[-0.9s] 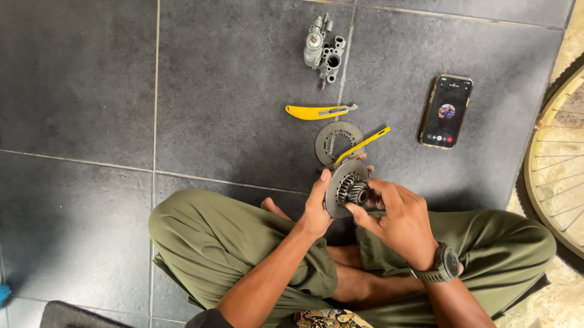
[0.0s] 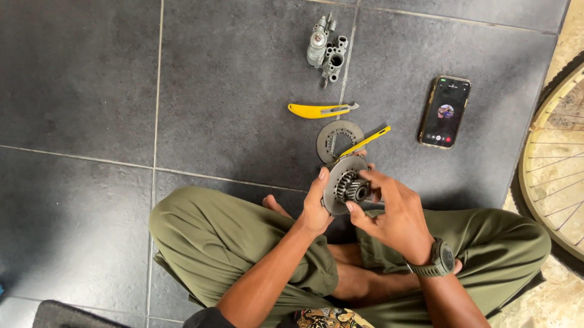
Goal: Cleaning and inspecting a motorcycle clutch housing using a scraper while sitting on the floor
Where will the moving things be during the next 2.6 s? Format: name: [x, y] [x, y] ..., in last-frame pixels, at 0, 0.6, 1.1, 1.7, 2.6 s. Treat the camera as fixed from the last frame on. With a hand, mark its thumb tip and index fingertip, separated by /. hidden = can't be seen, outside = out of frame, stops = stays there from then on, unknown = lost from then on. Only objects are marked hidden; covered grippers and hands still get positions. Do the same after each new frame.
right hand: [345, 204]/[364, 175] [354, 205]/[363, 172] [356, 203]/[371, 179] [364, 212]/[375, 170] [432, 169]/[459, 141]

